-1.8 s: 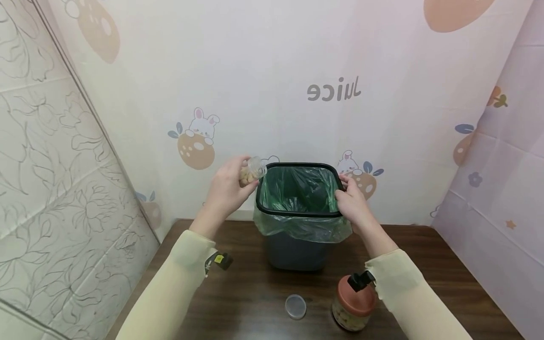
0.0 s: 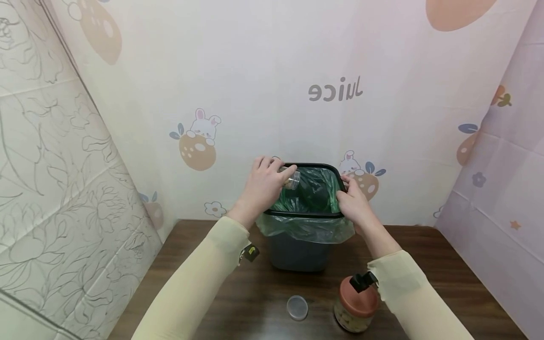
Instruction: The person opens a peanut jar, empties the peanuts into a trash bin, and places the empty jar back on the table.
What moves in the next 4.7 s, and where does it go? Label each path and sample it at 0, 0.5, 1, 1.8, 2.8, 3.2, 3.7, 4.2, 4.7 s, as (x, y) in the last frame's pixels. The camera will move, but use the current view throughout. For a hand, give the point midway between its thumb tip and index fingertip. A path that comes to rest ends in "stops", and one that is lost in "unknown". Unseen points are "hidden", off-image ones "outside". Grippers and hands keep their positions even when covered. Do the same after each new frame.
small clear plastic jar: (290, 178) (291, 175) (292, 176) (292, 178) (297, 185) stops
left hand: (299, 174) (299, 171) (298, 172) (299, 173) (305, 182) (306, 183) (307, 184) (306, 181) (301, 179)

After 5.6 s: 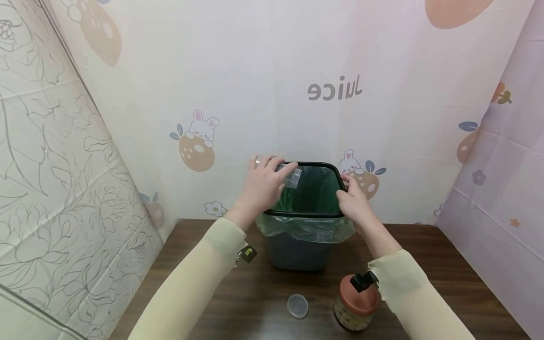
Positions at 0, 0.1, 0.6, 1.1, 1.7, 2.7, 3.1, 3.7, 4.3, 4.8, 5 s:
small clear plastic jar: (290, 177) (286, 173) (253, 185) (245, 229) (257, 281) (262, 292) stops
left hand: (298, 173) (294, 170) (265, 180) (262, 227) (273, 280) (277, 292) stops

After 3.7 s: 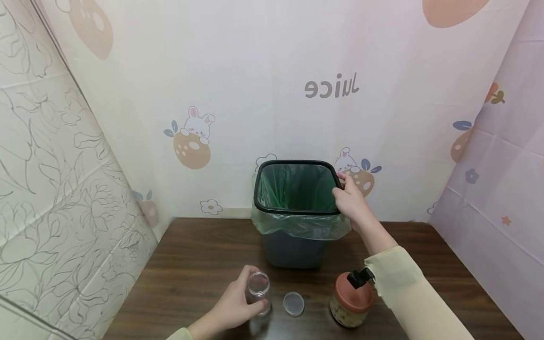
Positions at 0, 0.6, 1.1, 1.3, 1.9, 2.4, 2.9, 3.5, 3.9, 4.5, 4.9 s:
peanut jar with a terracotta-pink lid: (351, 301) (351, 301) (351, 301) (351, 301) (351, 301) (351, 301) (351, 301) (353, 299) (352, 299) (355, 294) (360, 282)
left hand: (272, 291) (272, 293) (273, 294) (273, 294) (273, 294) (273, 295) (274, 295) (274, 295) (274, 296) (269, 281) (268, 261)
right hand: (346, 180) (346, 180) (346, 180) (346, 179) (350, 179) (374, 217) (374, 283) (364, 296) (362, 297) (364, 291) (366, 279)

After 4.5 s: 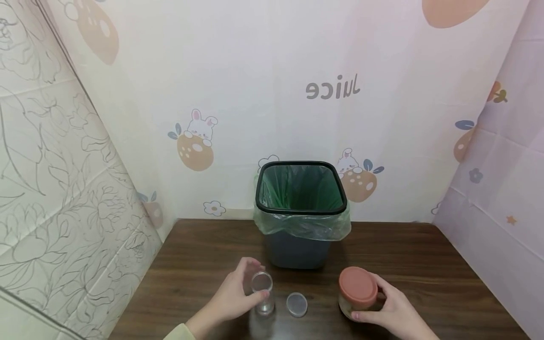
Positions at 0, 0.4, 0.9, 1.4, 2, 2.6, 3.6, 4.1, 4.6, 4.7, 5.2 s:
peanut jar with a terracotta-pink lid: (357, 294) (362, 281) (360, 270) (350, 271) (345, 272) (343, 279) stops
left hand: (272, 281) (270, 261) (297, 259) (329, 264) (345, 269) (350, 277) (349, 279) (346, 274) stops
right hand: (367, 292) (368, 279) (364, 271) (354, 275) (349, 278) (345, 281) stops

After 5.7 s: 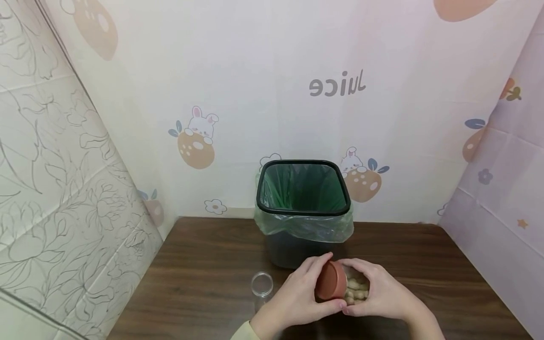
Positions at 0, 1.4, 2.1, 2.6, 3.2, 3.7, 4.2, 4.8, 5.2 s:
left hand: (348, 280) (347, 287) (347, 282) (348, 282) (353, 291) (353, 300) (351, 298) stops

